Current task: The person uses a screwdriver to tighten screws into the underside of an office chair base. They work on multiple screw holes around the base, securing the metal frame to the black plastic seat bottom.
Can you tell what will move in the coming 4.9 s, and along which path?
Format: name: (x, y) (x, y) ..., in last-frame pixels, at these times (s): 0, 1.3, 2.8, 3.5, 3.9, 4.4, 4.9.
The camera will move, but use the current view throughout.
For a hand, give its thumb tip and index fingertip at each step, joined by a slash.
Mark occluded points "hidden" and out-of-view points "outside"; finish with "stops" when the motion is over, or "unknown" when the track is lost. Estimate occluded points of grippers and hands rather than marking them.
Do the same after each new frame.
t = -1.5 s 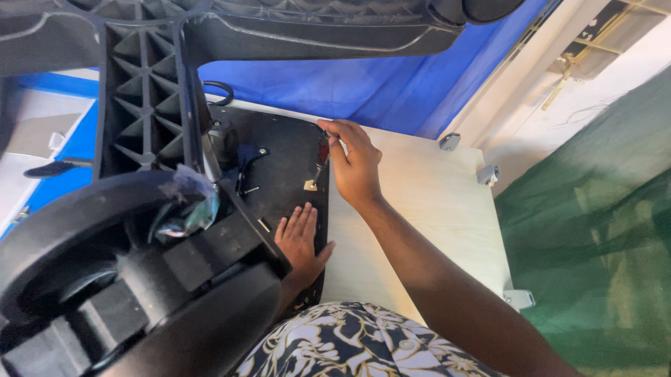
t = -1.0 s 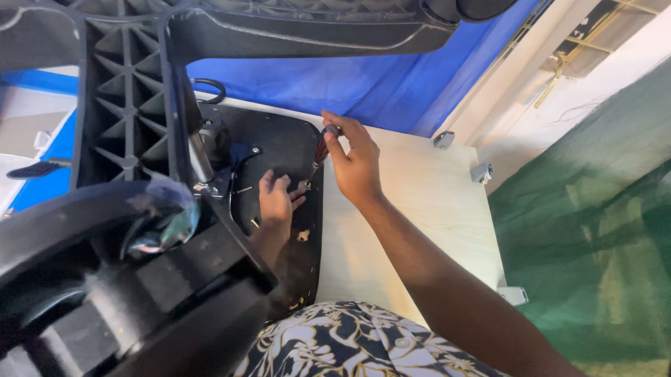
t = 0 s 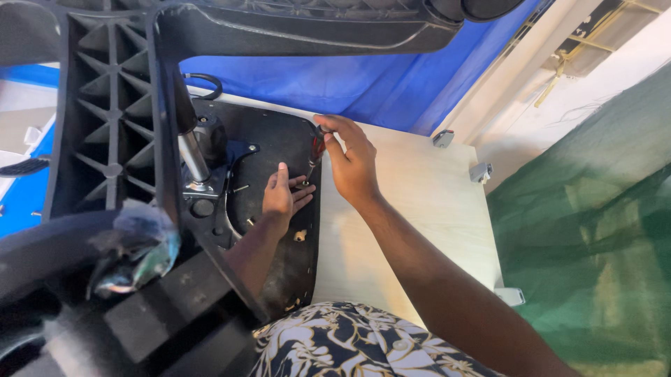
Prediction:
left hand: (281, 164)/(290, 171) (283, 165)/(292, 172) (281, 166)/(291, 172) (307, 188)/(294, 172) (316, 198)/(298, 173) (311, 203)/(297, 172) (284, 137)/(281, 149)

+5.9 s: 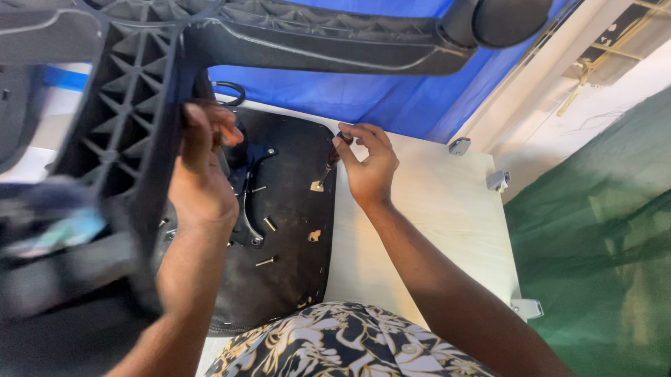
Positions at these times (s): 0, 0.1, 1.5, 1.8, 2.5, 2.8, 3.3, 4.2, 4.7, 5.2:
red and black screwdriver: (333, 156) (332, 156) (331, 159) (332, 156) (330, 158) (332, 155) (333, 153) (328, 156) (342, 148) (341, 169)
left hand: (190, 107)/(224, 124) (174, 113)/(215, 126) (312, 243)/(302, 215) (313, 244)/(303, 216) (315, 236)/(302, 214) (315, 201)/(303, 186) (321, 190)/(314, 181) (320, 187)/(313, 180) (318, 181)/(308, 182) (305, 192)/(290, 198)
right hand: (338, 140)/(343, 126) (339, 138)/(344, 123) (337, 144)/(341, 131) (343, 136)/(343, 120) (334, 141)/(330, 122) (338, 144)/(340, 120) (338, 142)/(339, 119) (328, 144)/(329, 125) (354, 133)/(361, 109) (347, 154)/(352, 135)

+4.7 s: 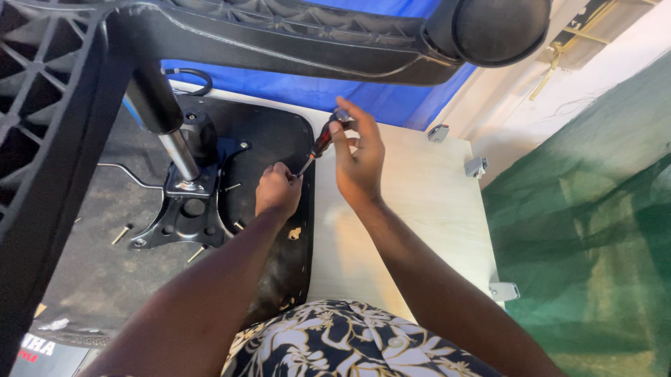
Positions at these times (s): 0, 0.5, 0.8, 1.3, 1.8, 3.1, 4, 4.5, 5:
red and black screwdriver: (322, 142) (322, 164) (324, 170) (300, 184) (249, 198) (196, 248) (191, 257) (191, 248) (189, 259)
small metal screw: (296, 178) (308, 184) (316, 188) (334, 197) stops
left hand: (300, 176)/(290, 177) (287, 188)/(271, 194) (285, 185)/(270, 193) (281, 212)/(271, 217) (223, 231)/(213, 235) (194, 277)/(189, 268) (200, 279)/(193, 270) stops
right hand: (334, 126)/(340, 101) (328, 148)/(332, 128) (318, 166)/(326, 142) (297, 175)/(299, 145) (247, 188)/(252, 150) (197, 251)/(189, 221) (190, 251)/(182, 230) (201, 245)/(190, 225) (189, 262)/(184, 240)

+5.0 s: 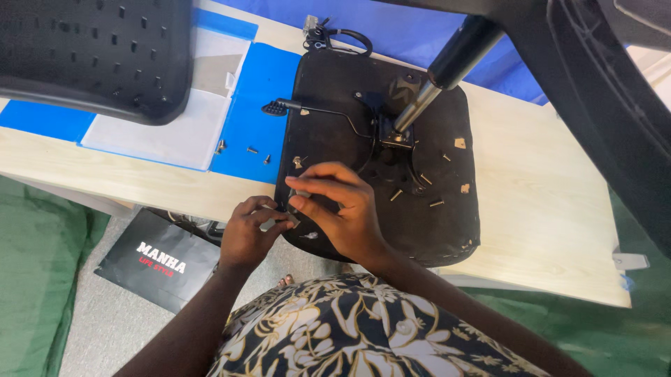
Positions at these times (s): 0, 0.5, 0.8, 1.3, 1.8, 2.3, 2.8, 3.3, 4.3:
right hand: (295, 204)/(293, 182) (300, 197)/(286, 184) (296, 202)/(294, 183) (303, 194)/(295, 174) (286, 195)/(274, 179) (285, 195)/(279, 182) (288, 198)/(284, 176) (292, 189)/(284, 173) (290, 179)/(284, 176)

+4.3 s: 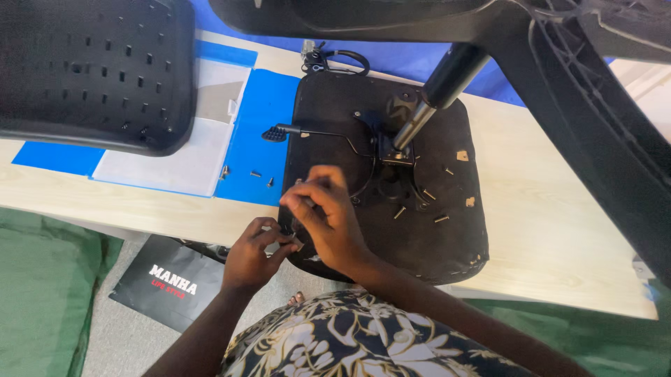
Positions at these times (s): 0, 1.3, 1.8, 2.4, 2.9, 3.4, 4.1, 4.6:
right hand: (293, 202)/(288, 199) (296, 197)/(292, 208) (280, 195)/(291, 211) (288, 199)/(298, 200) (278, 208)/(290, 194) (279, 197)/(270, 185) (287, 191)/(284, 178) (287, 191)/(288, 177)

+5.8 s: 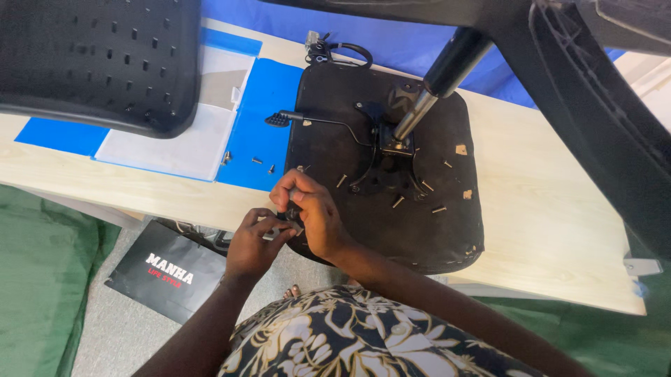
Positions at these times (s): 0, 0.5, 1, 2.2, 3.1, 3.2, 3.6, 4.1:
red and black screwdriver: (294, 212) (300, 201) (301, 198) (305, 196) (297, 209) (297, 208) (299, 200) (300, 191)
right hand: (299, 197)/(288, 204) (308, 183)/(299, 190) (309, 175)/(302, 183) (297, 161)/(308, 162) (297, 172)/(292, 187) (299, 168)/(296, 184) (301, 173)/(297, 183) (300, 171)/(300, 168)

